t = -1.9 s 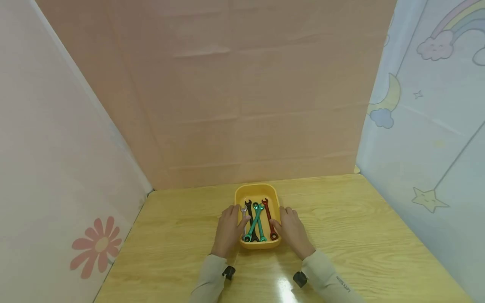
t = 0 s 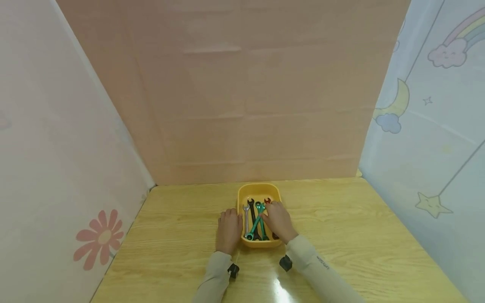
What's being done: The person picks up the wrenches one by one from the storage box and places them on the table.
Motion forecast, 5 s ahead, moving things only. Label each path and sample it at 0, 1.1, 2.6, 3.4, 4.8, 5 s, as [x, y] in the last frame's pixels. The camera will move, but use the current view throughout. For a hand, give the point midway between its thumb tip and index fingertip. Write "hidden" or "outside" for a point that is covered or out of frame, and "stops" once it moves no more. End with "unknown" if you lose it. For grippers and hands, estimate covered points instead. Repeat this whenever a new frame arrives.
green combination wrench: [255, 222] [255, 222] [255, 222] [256, 221] [255, 214] [256, 211]
right hand: [266, 215] [262, 217] [263, 212] [263, 214] [257, 205] [258, 202]

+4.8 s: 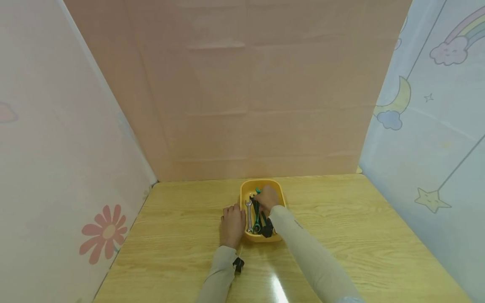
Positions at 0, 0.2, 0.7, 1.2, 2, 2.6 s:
green combination wrench: [258, 210] [259, 207] [264, 199] [286, 188] [302, 199] [304, 203]
right hand: [260, 201] [261, 198] [266, 189] [288, 179] [306, 190] [309, 196]

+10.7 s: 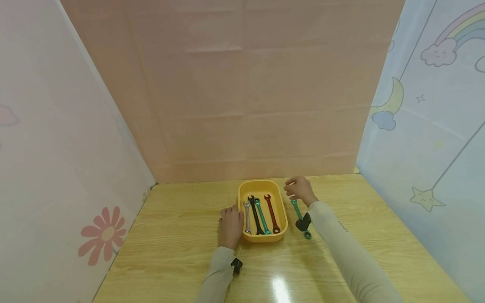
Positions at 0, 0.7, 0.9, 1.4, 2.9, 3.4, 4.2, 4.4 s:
right hand: [290, 186] [282, 186] [280, 189] [275, 195] [267, 208] [267, 211] [268, 215] [268, 216]

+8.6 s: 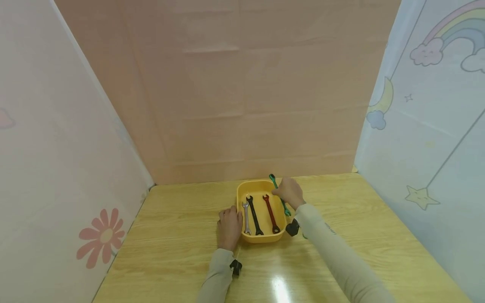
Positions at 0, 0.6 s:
green combination wrench: [280, 194] [289, 194]
right hand: [281, 196] [292, 195]

